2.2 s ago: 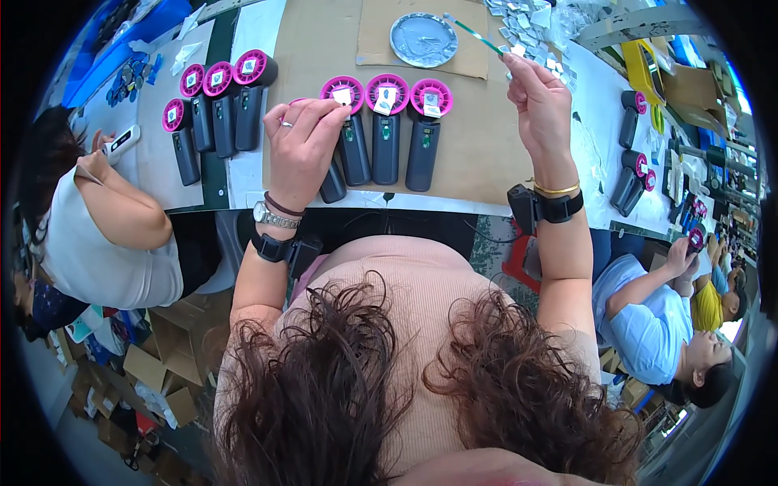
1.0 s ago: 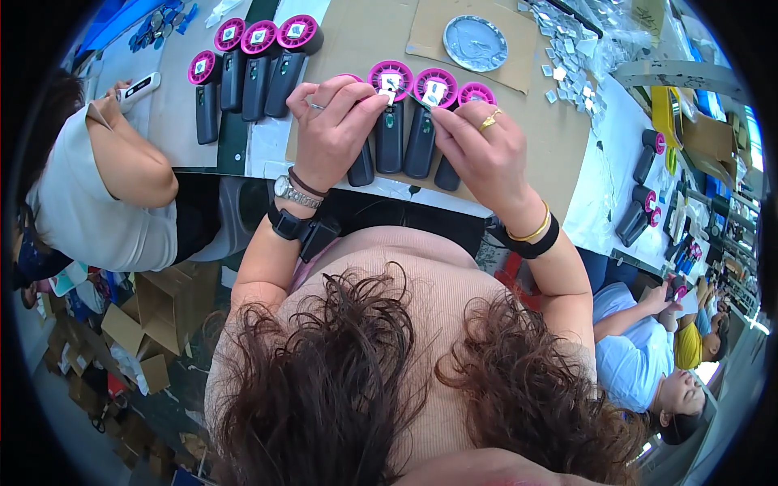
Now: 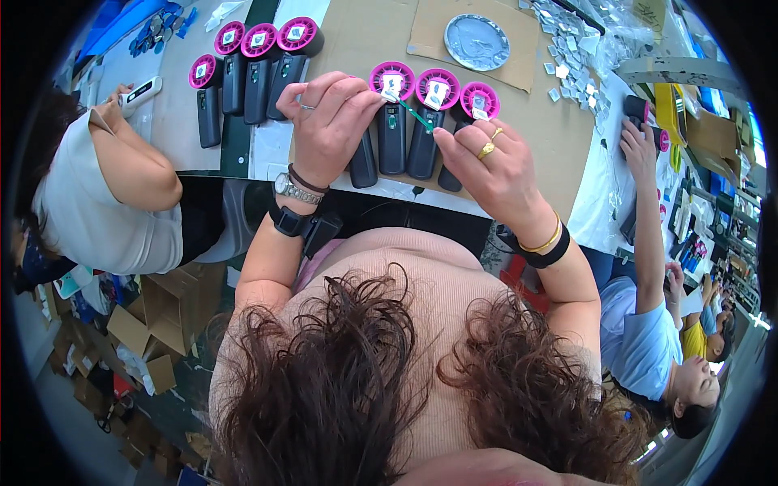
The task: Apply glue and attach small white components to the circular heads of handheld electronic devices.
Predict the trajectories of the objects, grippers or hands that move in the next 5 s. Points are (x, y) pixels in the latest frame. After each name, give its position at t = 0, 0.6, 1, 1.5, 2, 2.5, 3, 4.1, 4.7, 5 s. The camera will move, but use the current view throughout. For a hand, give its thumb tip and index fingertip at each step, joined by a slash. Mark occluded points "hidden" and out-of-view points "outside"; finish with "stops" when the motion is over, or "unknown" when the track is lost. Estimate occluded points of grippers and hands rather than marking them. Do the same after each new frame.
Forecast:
green glue applicator stick: (415, 114) (510, 68) (527, 64) (516, 62) (529, 60) (468, 61) (360, 100) (369, 116) (506, 92) (569, 92)
small white square component: hidden (355, 92) (350, 104) (354, 110) (354, 84) (352, 86) (356, 99) stops
left hand: (377, 104)/(375, 97) (357, 100)/(351, 79) (358, 110)/(355, 95) (355, 116)/(357, 102) (353, 105)/(356, 93) (349, 109)/(354, 95) (348, 115)/(351, 99) (344, 110)/(340, 101) (368, 116)/(359, 111) (408, 113)/(407, 99)
right hand: (448, 146)/(441, 136) (532, 95)/(532, 86) (539, 76)/(540, 75) (529, 73)/(528, 71) (544, 79)/(535, 75) (509, 86)/(502, 74) (410, 130)/(394, 113) (423, 146)/(410, 134) (531, 92)/(533, 78) (562, 92)/(565, 82)

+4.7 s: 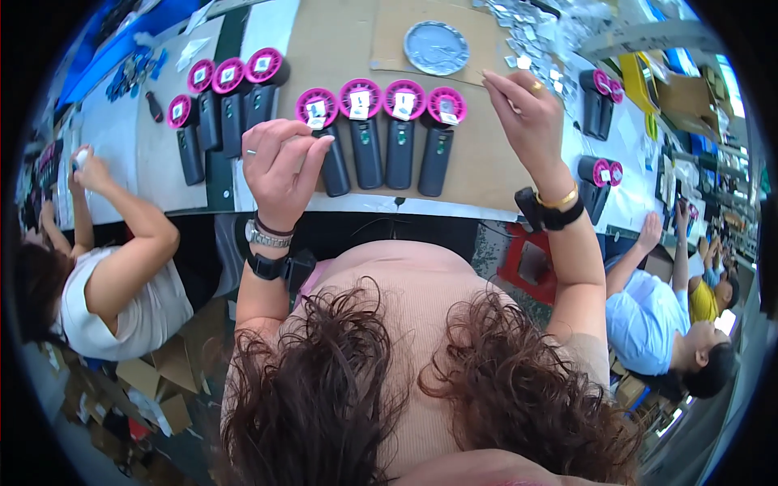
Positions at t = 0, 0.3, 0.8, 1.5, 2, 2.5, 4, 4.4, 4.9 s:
green glue applicator stick: (435, 94) (499, 79) stops
small square metal plate: hidden hidden (517, 86) (451, 102) (449, 108) (448, 114) stops
left hand: (328, 138)/(317, 134) (363, 129)/(358, 117) (415, 124)/(417, 86) (431, 122)/(448, 73) (429, 124)/(449, 72) (431, 127)/(451, 79) unknown
right hand: (484, 88)/(484, 73) (519, 82)/(521, 71) (513, 87)/(519, 79) (452, 97)/(447, 87) (447, 101)/(443, 96) (442, 108)/(449, 108) (443, 110)/(442, 103) (446, 110)/(445, 105) (533, 88)/(536, 85)

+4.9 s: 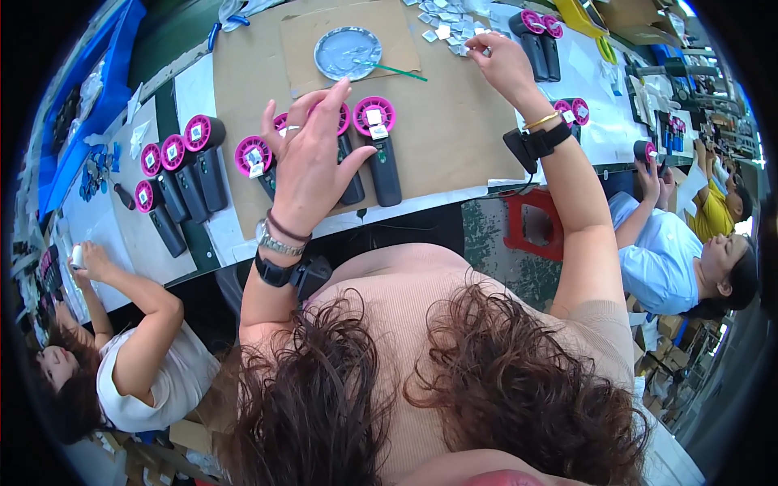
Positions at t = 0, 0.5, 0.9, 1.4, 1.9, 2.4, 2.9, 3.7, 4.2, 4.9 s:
small square metal plate: hidden (392, 69) (325, 115) (321, 120) (327, 113) stops
small square metal plate: hidden hidden hidden hidden hidden hidden (301, 112) (293, 131) stops
left hand: (363, 147)/(349, 81) (327, 150)/(299, 90) (328, 138)/(319, 79) (324, 134)/(315, 79) (324, 133)/(316, 84) (312, 151)/(275, 97) (292, 152)/(264, 101) (291, 149)/(264, 97) (277, 155)/(238, 107) (249, 173)/(213, 148)
right hand: (467, 50)/(470, 46) (412, 62)/(407, 54) (332, 104)/(330, 98) (330, 111)/(332, 104) (335, 104)/(348, 95) (446, 39)/(453, 38) (313, 107)/(308, 93) (299, 119)/(300, 112) (420, 35)/(427, 30) (448, 68)/(447, 63)

